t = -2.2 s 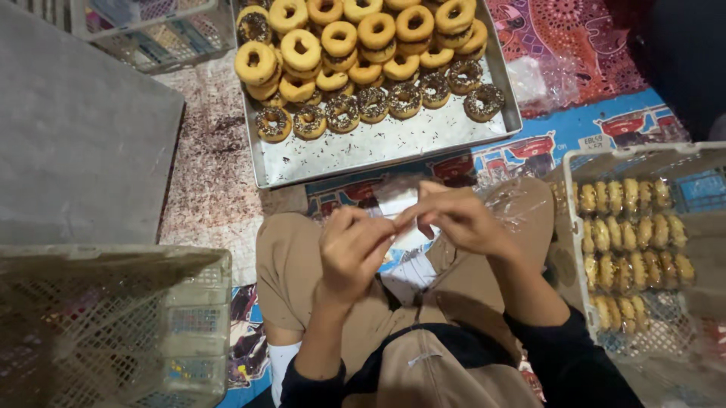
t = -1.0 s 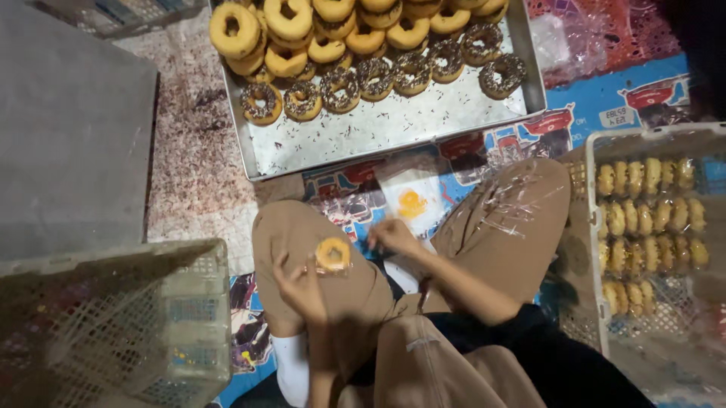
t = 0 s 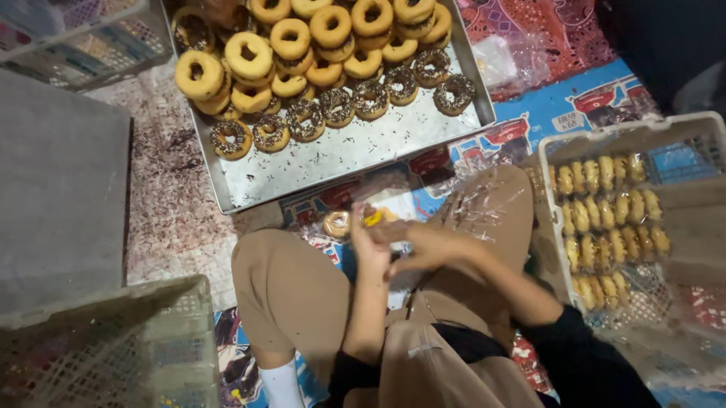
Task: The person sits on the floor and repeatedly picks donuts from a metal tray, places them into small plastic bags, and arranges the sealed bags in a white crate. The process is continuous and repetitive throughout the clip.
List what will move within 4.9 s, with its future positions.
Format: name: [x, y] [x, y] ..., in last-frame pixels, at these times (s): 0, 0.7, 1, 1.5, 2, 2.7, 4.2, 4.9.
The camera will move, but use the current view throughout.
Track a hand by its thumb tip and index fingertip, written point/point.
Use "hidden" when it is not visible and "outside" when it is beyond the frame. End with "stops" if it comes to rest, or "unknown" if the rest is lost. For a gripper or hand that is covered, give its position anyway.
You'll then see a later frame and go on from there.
chocolate sprinkle donut: [454, 94] [374, 243] [364, 245] [364, 233] [383, 245] [323, 257] [334, 231] [334, 231]
clear bag with yellow logo: [373, 218] [331, 228] [332, 230] [357, 232] [380, 248] [323, 259] [334, 231] [334, 231]
clear bag with yellow logo: hidden hidden hidden hidden hidden hidden [374, 235] [263, 256]
left hand: [359, 210]/[366, 209] [317, 232]/[336, 215] [321, 237]/[324, 222] [335, 231]/[324, 223] [382, 266]/[369, 272] [297, 229]/[296, 229] [363, 221]/[359, 219] [237, 250]/[244, 241]
right hand: [398, 262]/[385, 228] [383, 269]/[387, 175] [361, 262]/[380, 188] [370, 226]/[379, 187] [391, 268]/[383, 255] [340, 237]/[331, 217] [377, 229]/[377, 225] [422, 97]/[442, 54]

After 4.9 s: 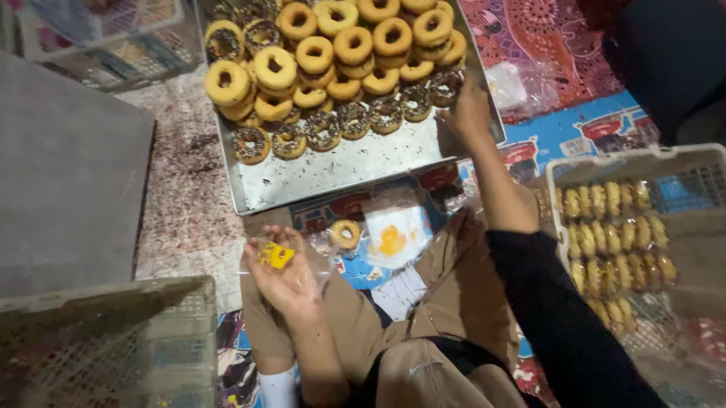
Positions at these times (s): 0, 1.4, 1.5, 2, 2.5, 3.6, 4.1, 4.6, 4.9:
chocolate sprinkle donut: [446, 87] [410, 294] [391, 296] [319, 301] [318, 284] [665, 276] hidden hidden hidden
clear bag with yellow logo: [276, 256] [405, 273] [387, 264] [324, 284] [321, 285] [641, 278] hidden hidden hidden
left hand: [252, 248]/[259, 240] [376, 253]/[370, 246] [386, 265]/[378, 261] [305, 257]/[305, 255] [306, 288]/[303, 292] [388, 257]/[401, 238] [329, 253]/[351, 244] [332, 276]/[343, 267] [370, 253]/[373, 248]
right hand: [436, 114]/[458, 74] [404, 245]/[390, 213] [403, 263]/[393, 247] [409, 252]/[393, 215] [340, 284]/[340, 290] [618, 279]/[634, 276] [640, 289]/[671, 284] [394, 232]/[394, 225] [383, 231]/[387, 223]

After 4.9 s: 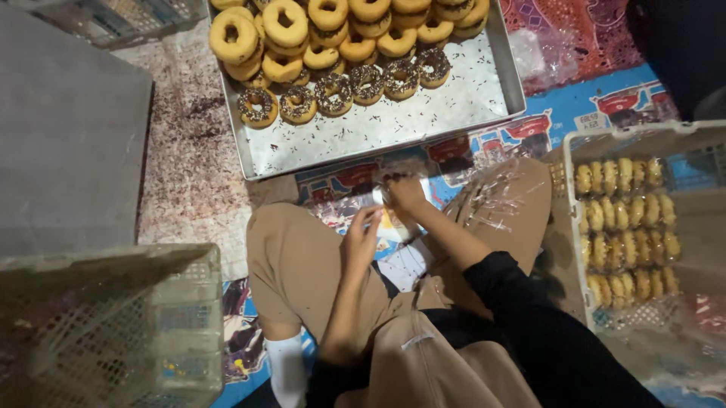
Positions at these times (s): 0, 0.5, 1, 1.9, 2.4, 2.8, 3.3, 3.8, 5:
chocolate sprinkle donut: [432, 67] [432, 67] [433, 72] [364, 209] [382, 217] [401, 226] [335, 272] [320, 259] [350, 206]
clear bag with yellow logo: [389, 218] [398, 201] [292, 213] [354, 205] [367, 228] [402, 233] [336, 273] [321, 261] [350, 206]
clear bag with yellow logo: hidden hidden [396, 214] [396, 214] [396, 214] [396, 214] [396, 214] [396, 214] [283, 212]
left hand: [376, 218]/[379, 214] [418, 220]/[420, 208] [277, 219]/[274, 199] [314, 203]/[319, 174] [356, 213]/[352, 194] [391, 247]/[384, 243] [322, 260]/[321, 253] [303, 266]/[273, 264] [264, 214]/[268, 205]
right hand: [387, 199]/[392, 191] [405, 228]/[400, 209] [419, 84]/[442, 43] [383, 232]/[404, 163] [393, 236]/[368, 195] [402, 258]/[394, 243] [412, 217]/[405, 194] [343, 251]/[343, 257] [381, 132]/[396, 102]

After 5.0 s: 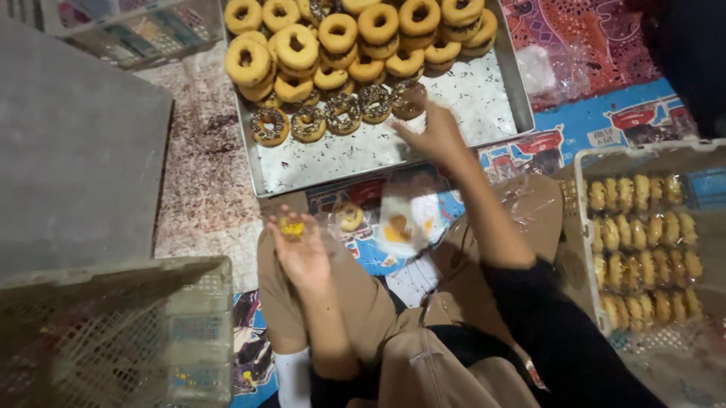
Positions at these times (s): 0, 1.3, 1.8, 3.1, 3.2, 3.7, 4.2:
chocolate sprinkle donut: [408, 100] [383, 216] [378, 221] [333, 255] [326, 247] [352, 224] [347, 227]
clear bag with yellow logo: [292, 228] [355, 202] [370, 225] [334, 251] [326, 248] [352, 224] [347, 227]
left hand: [273, 230]/[278, 221] [350, 207]/[327, 186] [347, 225]/[335, 212] [312, 237]/[311, 236] [309, 256]/[308, 259] [339, 221]/[333, 224] [392, 216]/[378, 210]
right hand: [386, 153]/[401, 125] [392, 231]/[402, 164] [395, 249]/[383, 219] [354, 234]/[352, 233] [344, 249]/[345, 255] [404, 217]/[407, 215] [402, 230]/[405, 229]

